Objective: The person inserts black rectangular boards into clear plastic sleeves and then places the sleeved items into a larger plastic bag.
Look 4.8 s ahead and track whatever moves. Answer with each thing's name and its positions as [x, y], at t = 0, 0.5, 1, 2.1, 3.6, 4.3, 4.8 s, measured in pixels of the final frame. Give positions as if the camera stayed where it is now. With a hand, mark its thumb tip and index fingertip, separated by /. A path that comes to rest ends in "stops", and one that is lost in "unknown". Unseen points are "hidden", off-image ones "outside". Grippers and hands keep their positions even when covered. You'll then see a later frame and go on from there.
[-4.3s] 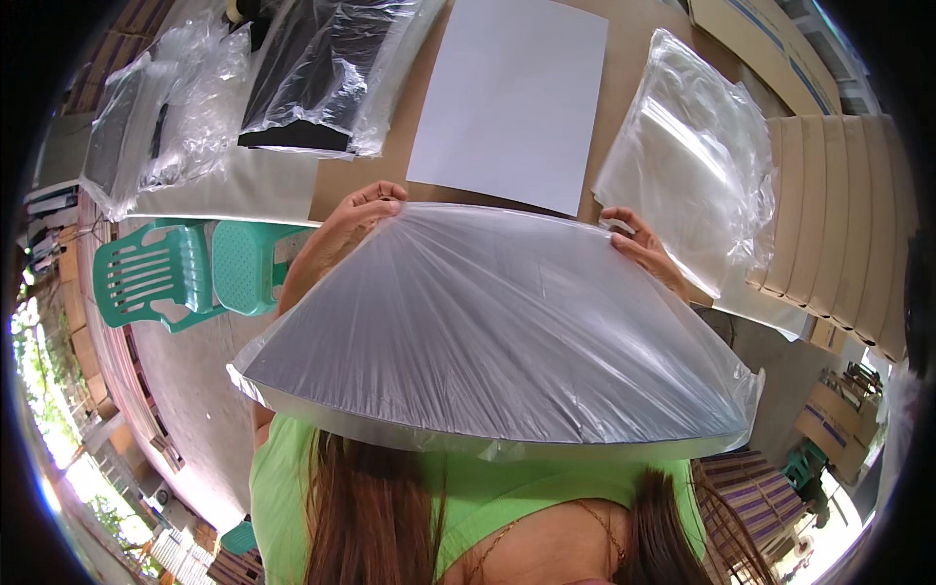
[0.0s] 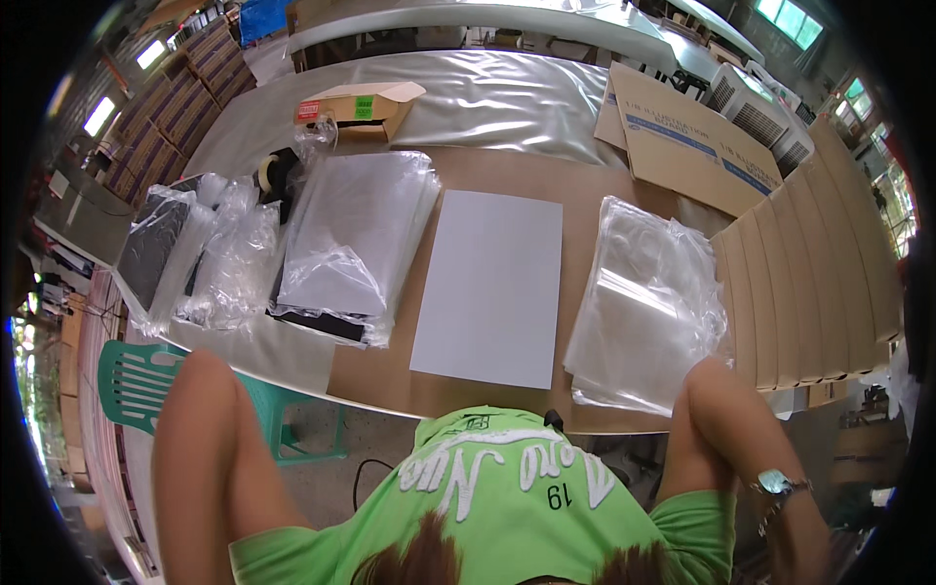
clear plastic sleeve: [646, 304] [646, 304] [647, 310] [597, 302] [532, 314] [536, 312] [549, 326]

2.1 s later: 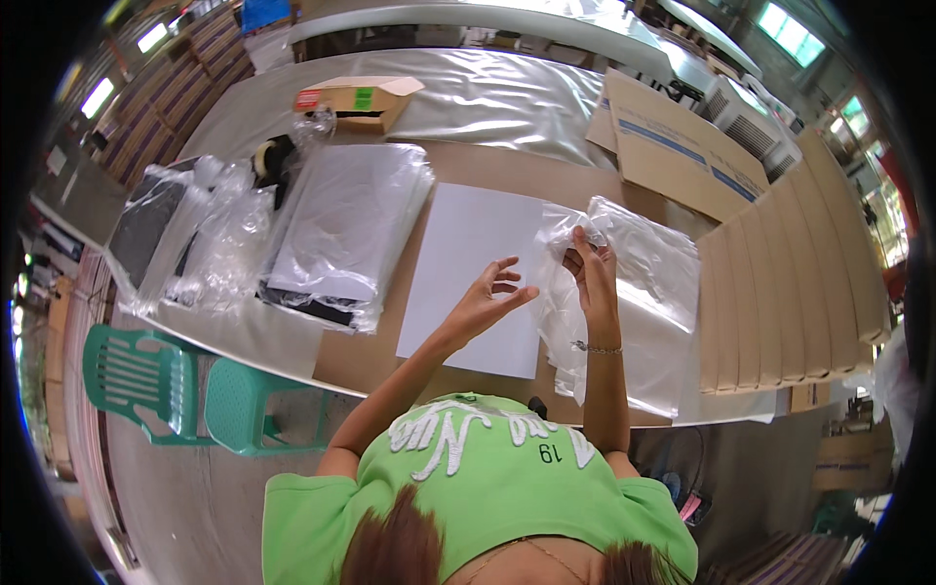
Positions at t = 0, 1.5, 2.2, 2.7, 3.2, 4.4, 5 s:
clear plastic sleeve: [582, 292] [519, 301] [523, 299] [536, 313] [521, 319] [507, 340] [497, 333]
left hand: [534, 291]/[514, 263] [453, 255]/[454, 248] [464, 251]/[465, 240] [465, 257]/[463, 250] [464, 264]/[469, 272] [474, 288]/[465, 287] [462, 278]/[464, 276]
right hand: [579, 229]/[572, 231] [480, 245]/[497, 254] [480, 249]/[493, 255] [480, 257]/[491, 260] [492, 254]/[491, 232] [482, 279]/[477, 270] [490, 282]/[497, 269]

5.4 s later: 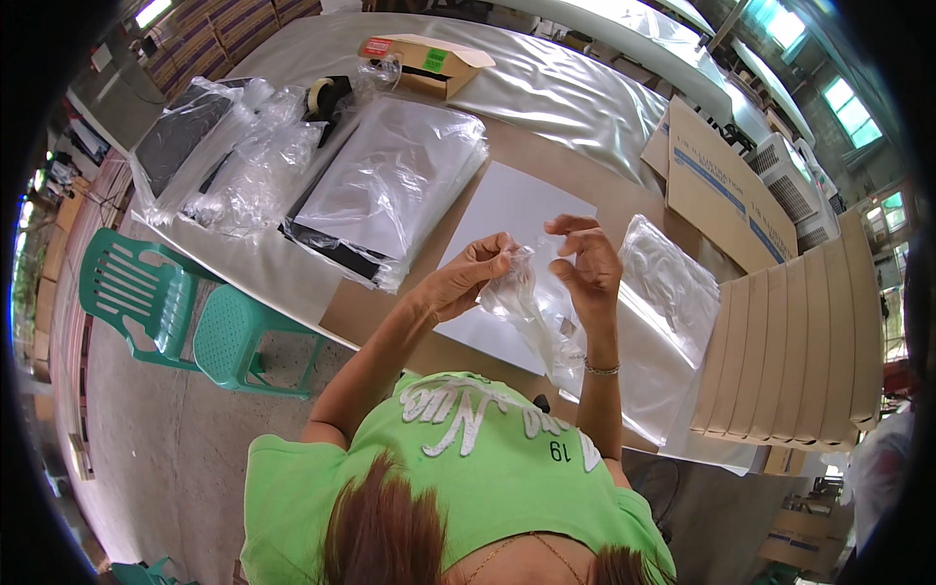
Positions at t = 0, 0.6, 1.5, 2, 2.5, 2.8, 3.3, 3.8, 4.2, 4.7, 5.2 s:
clear plastic sleeve: [537, 314] [534, 334] [560, 300] [560, 338] [550, 299] [566, 328] [550, 292] [506, 274] [485, 361] [477, 368] [506, 340]
left hand: [502, 257]/[514, 253] [511, 253]/[521, 257] [559, 297]/[559, 251] [520, 250]/[532, 278] [473, 197]/[505, 194] [484, 233]/[516, 263] [433, 238]/[466, 239] [405, 198]/[441, 196] [409, 334]/[411, 327] [397, 349]/[419, 305] [391, 301]/[425, 277]
right hand: [549, 263]/[560, 248] [519, 269]/[528, 256] [588, 249]/[588, 249] [642, 315]/[626, 315] [607, 346]/[574, 338] [676, 378]/[656, 323] [656, 339]/[625, 304] [590, 344]/[581, 311] [561, 389]/[561, 369] [548, 400]/[551, 359] [606, 380]/[609, 346]

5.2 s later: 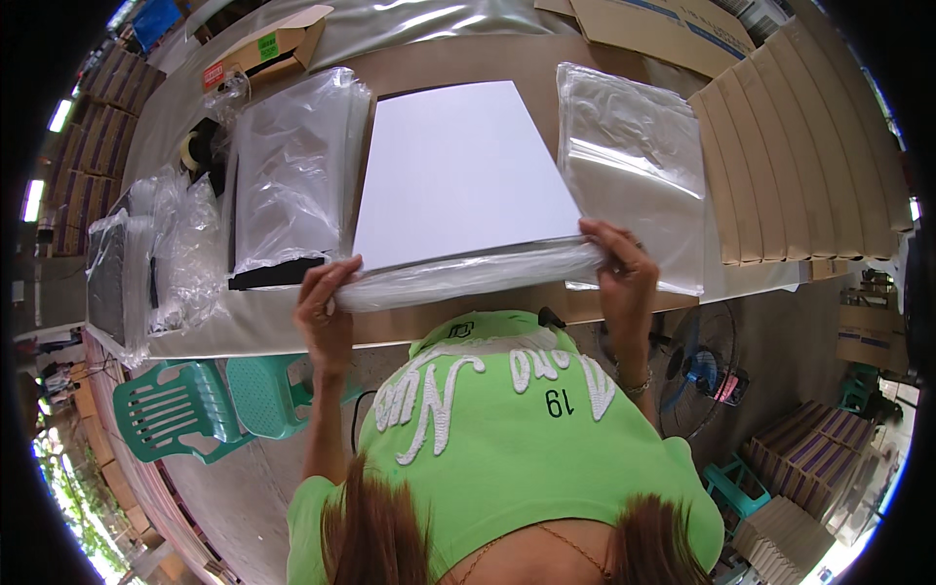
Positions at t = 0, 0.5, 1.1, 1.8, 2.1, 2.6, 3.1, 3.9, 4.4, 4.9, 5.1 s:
board with white and black faces: [458, 168] [471, 300] [468, 343] [443, 332] [458, 370] [483, 363] [487, 369] [485, 368] [484, 371] [483, 369] [475, 320]
clear plastic sleeve: [468, 275] [464, 351] [458, 365] [430, 338] [449, 374] [482, 364] [486, 369] [485, 368] [484, 371] [483, 369] [475, 320]
left hand: [342, 298]/[354, 259] [230, 334]/[213, 292] [228, 380]/[202, 317] [312, 313]/[334, 261] [371, 327]/[379, 277] [387, 297]/[383, 268] [392, 317]/[387, 280] [396, 307]/[395, 291] [390, 305]/[393, 290] [404, 314]/[413, 298] [414, 311]/[418, 302]
right hand: [603, 263]/[588, 225] [742, 298]/[755, 241] [736, 311]/[749, 283] [648, 272]/[648, 266] [609, 300]/[596, 282] [558, 277]/[556, 268] [576, 287]/[569, 259] [566, 291]/[551, 276] [564, 288]/[553, 275] [553, 317]/[540, 295] [548, 300]/[540, 286]

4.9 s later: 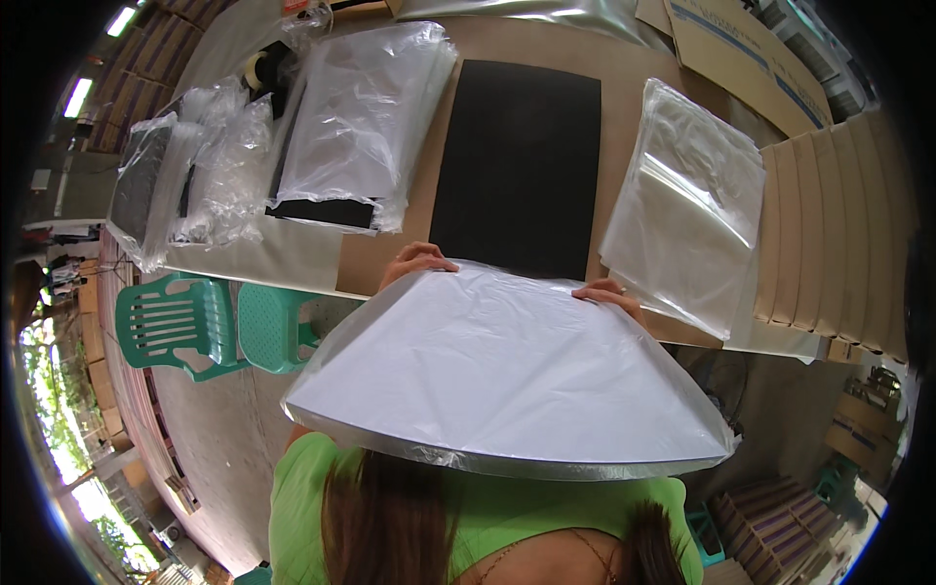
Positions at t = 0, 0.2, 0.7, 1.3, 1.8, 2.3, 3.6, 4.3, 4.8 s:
board with white and black faces: [510, 355] [512, 305] [384, 101] [354, 121] [343, 122] [353, 121] stops
clear plastic sleeve: [510, 355] [512, 305] [388, 107] [357, 126] [346, 127] [356, 124] stops
left hand: [441, 282]/[453, 268] [452, 282]/[458, 274] [292, 196]/[296, 179] [295, 155]/[274, 148] [390, 185]/[388, 139] [434, 204]/[426, 158] [532, 196]/[530, 173] [578, 229]/[582, 207] [634, 214]/[634, 201]
right hand: [586, 320]/[579, 295] [583, 302]/[579, 287] [585, 274]/[582, 268] [592, 268]/[588, 264] [595, 266]/[593, 262] [636, 247]/[632, 242] [648, 229]/[654, 229] [664, 210]/[660, 214] [667, 204]/[658, 200]

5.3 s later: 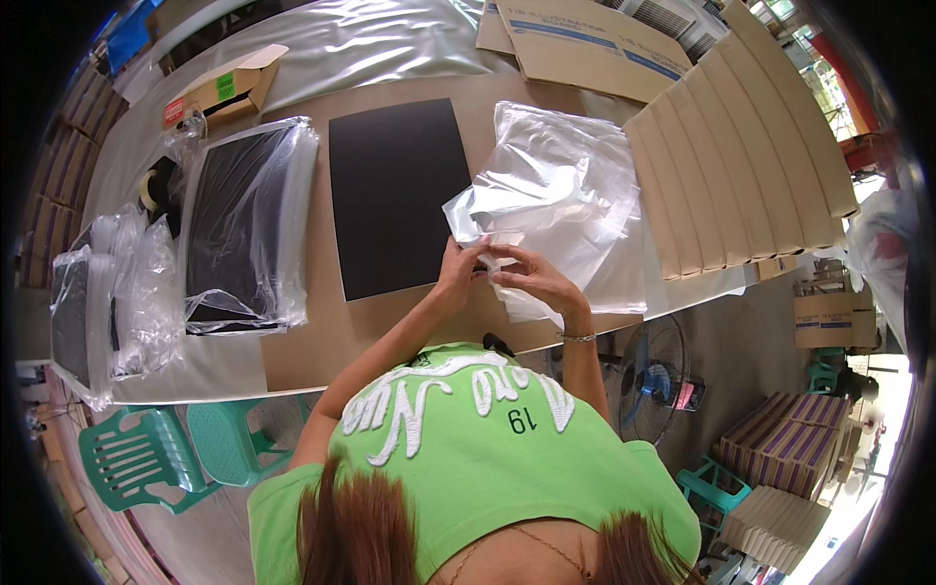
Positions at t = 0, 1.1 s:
left hand: [485, 237]/[475, 233] [455, 245]/[442, 241]
right hand: [497, 274]/[488, 253] [472, 266]/[465, 234]

